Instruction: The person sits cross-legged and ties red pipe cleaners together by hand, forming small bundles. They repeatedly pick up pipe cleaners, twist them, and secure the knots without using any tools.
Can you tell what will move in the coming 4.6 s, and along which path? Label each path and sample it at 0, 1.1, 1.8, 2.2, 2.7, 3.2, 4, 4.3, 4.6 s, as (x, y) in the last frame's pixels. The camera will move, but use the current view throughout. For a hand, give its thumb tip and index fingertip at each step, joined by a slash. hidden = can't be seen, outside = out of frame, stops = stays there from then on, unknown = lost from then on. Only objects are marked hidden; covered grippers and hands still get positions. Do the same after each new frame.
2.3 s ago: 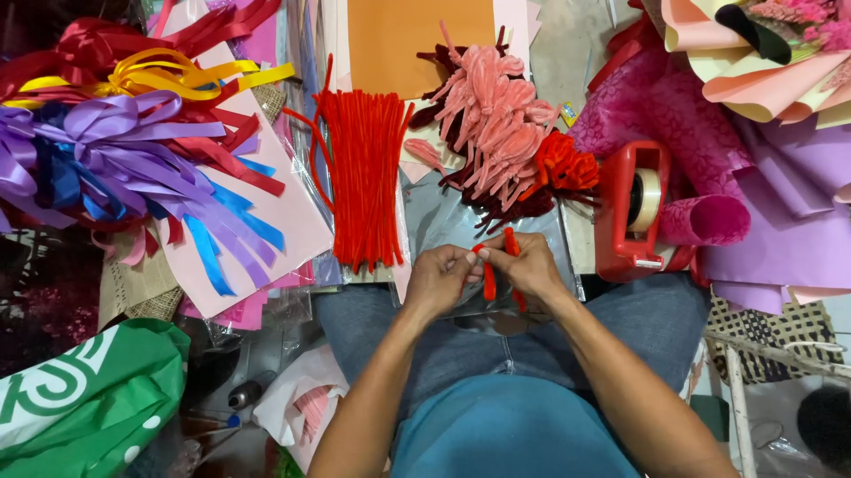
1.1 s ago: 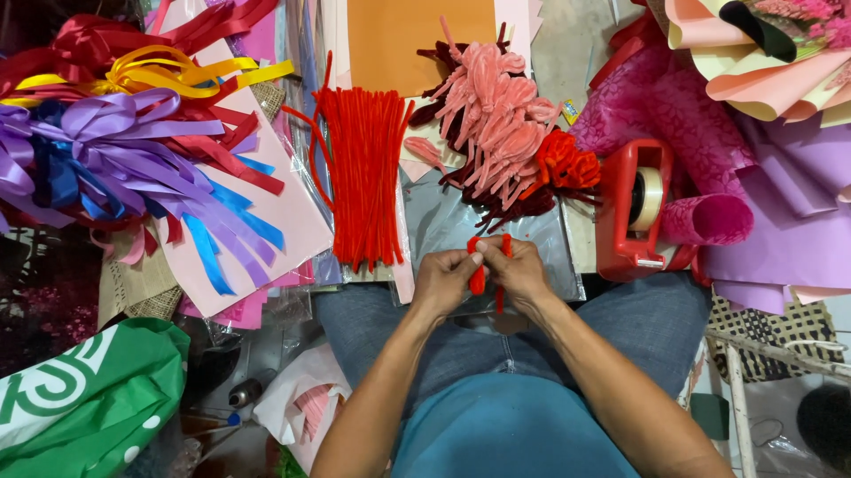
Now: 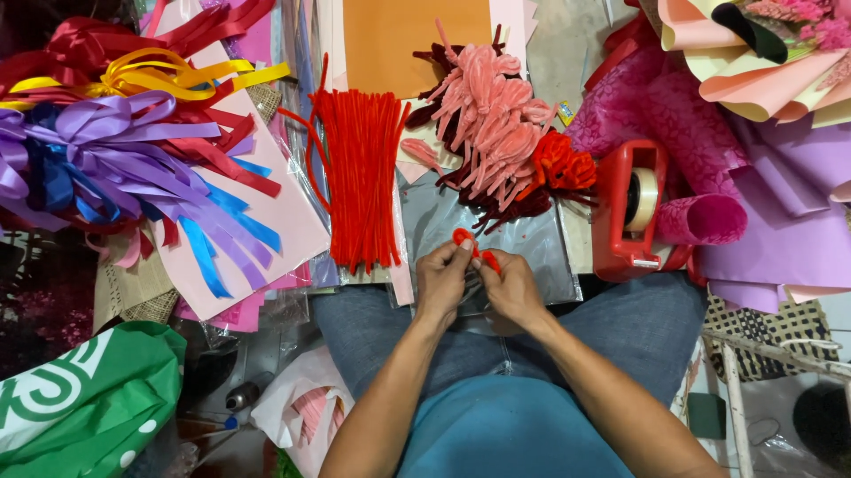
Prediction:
twisted red pipe cleaner bundle: (465, 243) (460, 250) (458, 250) (458, 260) (457, 272) hidden hidden (462, 317) (454, 316)
folded red pipe cleaner bundle: (491, 262) (493, 303) (489, 301) (506, 269) (483, 251) (491, 247) (489, 277) (491, 257) (494, 256)
left hand: (469, 239)/(478, 256) (443, 222)/(472, 241) (439, 220)/(460, 231) (424, 225)/(438, 222) (490, 262)/(488, 259) (488, 267)/(490, 264) (495, 278)/(494, 295) (499, 260)/(502, 269) (497, 254)/(507, 265)
right hand: (478, 266)/(472, 272) (470, 258)/(475, 278) (467, 255)/(468, 273) (501, 221)/(475, 227) (487, 229)/(478, 220) (511, 214)/(498, 209) (517, 217)/(507, 215) (494, 232)/(492, 223) (490, 239)/(492, 233)

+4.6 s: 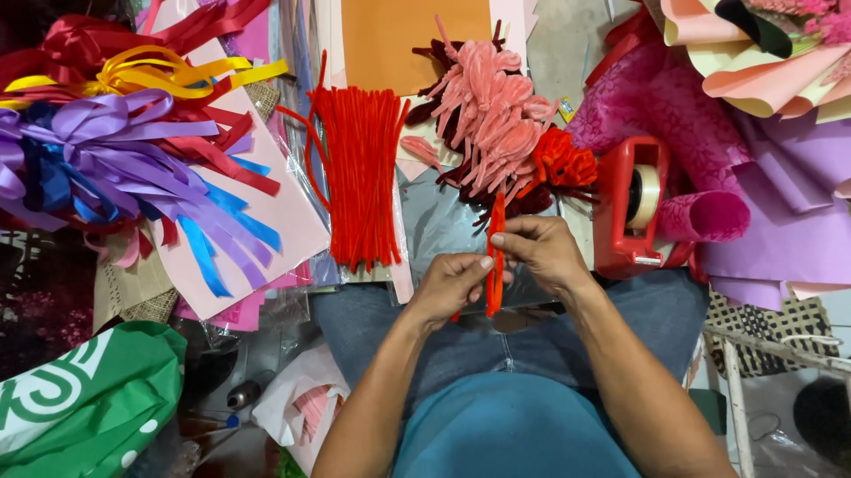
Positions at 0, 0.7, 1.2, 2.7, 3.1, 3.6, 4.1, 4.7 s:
twisted red pipe cleaner bundle: (456, 316) (462, 271) hidden hidden hidden hidden hidden hidden
folded red pipe cleaner bundle: (496, 255) (492, 252) (512, 231) (484, 263) (480, 266) (478, 266) (478, 260) (472, 249)
left hand: (500, 253)/(509, 265) (501, 261)/(499, 258) (473, 261)/(479, 257) (482, 263)/(483, 265) (482, 263)/(482, 266) (482, 264)/(483, 264) (481, 260)/(483, 262) (475, 250)/(474, 254)
right hand: (492, 238)/(493, 232) (490, 236)/(494, 228) (491, 257)/(483, 245) (489, 259)/(486, 256) (483, 245)/(485, 241) (480, 242)/(485, 241) (480, 250)/(482, 241) (475, 241)/(477, 230)

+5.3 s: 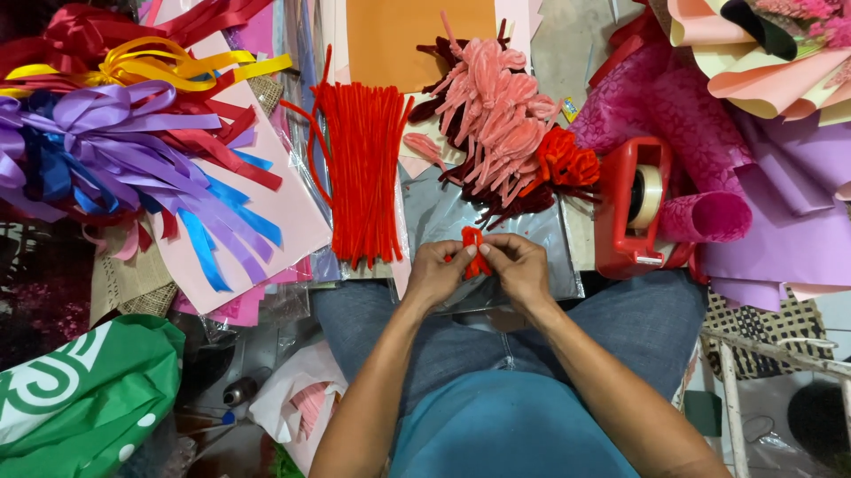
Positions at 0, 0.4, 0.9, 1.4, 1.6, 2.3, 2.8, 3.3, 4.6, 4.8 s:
folded red pipe cleaner bundle: (473, 250) (482, 261) (499, 299) (492, 295) (482, 281) (487, 284) (491, 293) (491, 285) (482, 255) (480, 248)
left hand: (475, 246)/(475, 252) (471, 275)/(475, 276) (468, 298)/(472, 306) (464, 295)/(470, 303) (462, 293)/(466, 302) (470, 292)/(483, 287) (474, 283)/(480, 286) (472, 273)/(474, 279) (488, 264)/(492, 263) (485, 262)/(490, 263)
right hand: (480, 245)/(484, 235) (482, 257)/(478, 249) (498, 311)/(494, 298) (490, 291)/(487, 294) (482, 277)/(483, 284) (486, 274)/(494, 289) (486, 284)/(483, 290) (484, 278)/(480, 283) (482, 237)/(484, 233) (482, 232)/(485, 228)

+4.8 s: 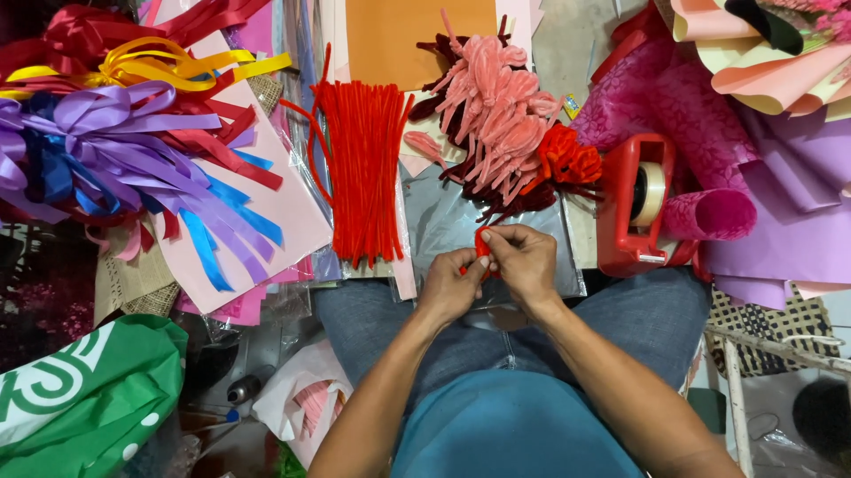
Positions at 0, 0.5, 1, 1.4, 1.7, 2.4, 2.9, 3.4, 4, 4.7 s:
folded red pipe cleaner bundle: (481, 247) (477, 247) (476, 241) (477, 247) (483, 244) (476, 234) (473, 246) (467, 255) (466, 247) (463, 258)
left hand: (486, 261)/(491, 262) (478, 257)/(484, 261) (474, 259)/(476, 267) (479, 254)/(486, 273) (483, 255)/(487, 278) (477, 260)/(481, 274) (467, 242)/(466, 240) (459, 239)/(465, 247) (459, 235)/(468, 238) (459, 237)/(474, 246)
right hand: (483, 231)/(486, 227) (480, 230)/(483, 225) (478, 227)/(482, 221) (482, 227)/(483, 223) (486, 220)/(486, 225) (472, 233)/(462, 241) (474, 249)/(478, 269) (473, 250)/(474, 272) (471, 257)/(483, 273) (463, 258)/(468, 282)

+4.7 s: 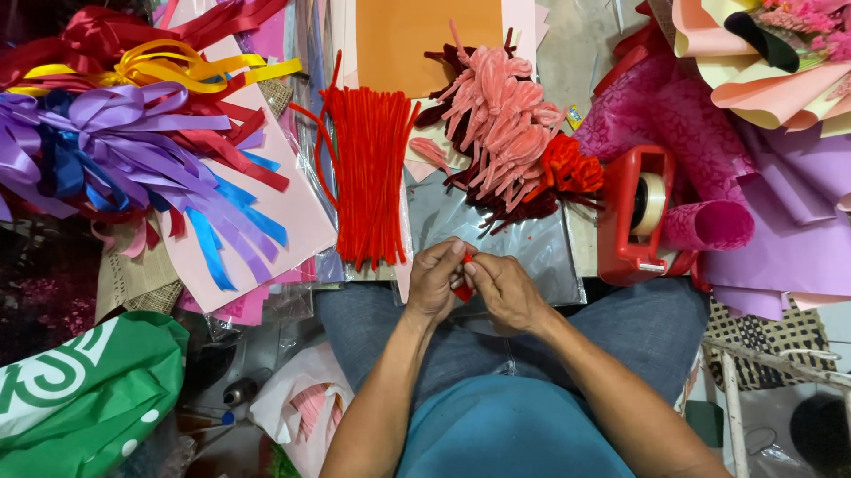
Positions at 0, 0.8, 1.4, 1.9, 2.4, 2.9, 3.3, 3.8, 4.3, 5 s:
folded red pipe cleaner bundle: (467, 262) (469, 253) (476, 263) (467, 262) (427, 225) (390, 221) (382, 194) (421, 213) (393, 213) (371, 210)
long red pipe cleaner: hidden hidden hidden hidden hidden hidden (372, 144) (414, 171) (471, 179) (479, 185)
left hand: (462, 241)/(477, 250) (466, 240)/(472, 248) (474, 259)/(472, 246) (471, 254)/(471, 250) (425, 224)/(425, 217) (370, 214)/(368, 212) (378, 195)/(379, 191) (417, 208)/(419, 205) (384, 208)/(382, 205) (364, 203)/(361, 195)
right hand: (467, 261)/(471, 285) (468, 260)/(467, 276) (474, 263)/(466, 259) (479, 262)/(479, 257) (485, 263)/(484, 242) (485, 272)/(481, 257) (479, 254)/(477, 239) (458, 243)/(460, 213) (480, 224)/(471, 214) (485, 237)/(487, 230)

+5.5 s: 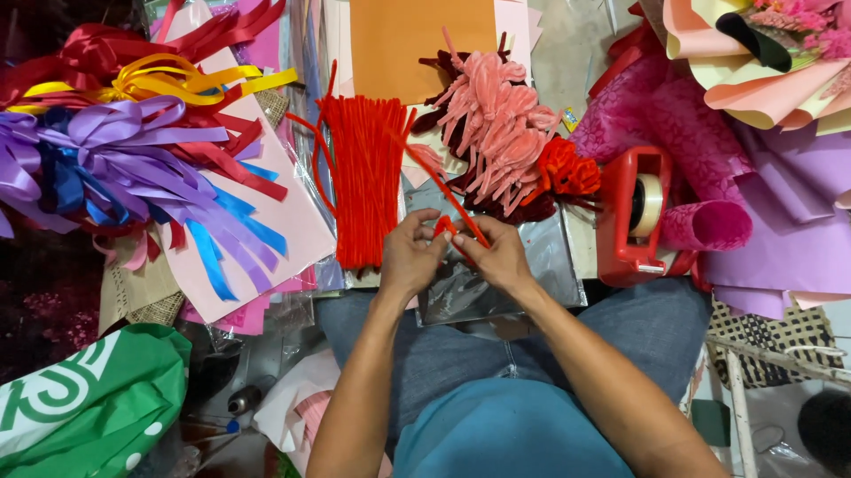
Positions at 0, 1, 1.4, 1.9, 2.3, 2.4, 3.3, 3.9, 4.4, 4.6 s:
folded red pipe cleaner bundle: (444, 227) (469, 263) (471, 267) (471, 258) (446, 269) (447, 266) (459, 232) (485, 271) (478, 272) (474, 271)
long red pipe cleaner: (448, 195) (495, 174) (479, 184) (479, 201) (472, 209) (467, 226) (493, 185) (439, 217) (448, 231) (450, 201)
left hand: (449, 237)/(442, 219) (464, 267)/(463, 260) (472, 258)/(472, 263) (469, 249)/(473, 255) (426, 206)/(440, 194) (423, 205)/(439, 191) (453, 240)/(457, 237) (476, 265)/(476, 262) (466, 256)/(474, 261) (465, 252)/(471, 256)
right hand: (457, 237)/(457, 225) (469, 245)/(468, 247) (472, 259)/(474, 251) (478, 233)/(471, 244) (449, 262)/(451, 268) (450, 266)/(456, 269) (475, 244)/(486, 250) (476, 253)/(472, 249) (476, 246)/(471, 244) (475, 246)/(473, 245)

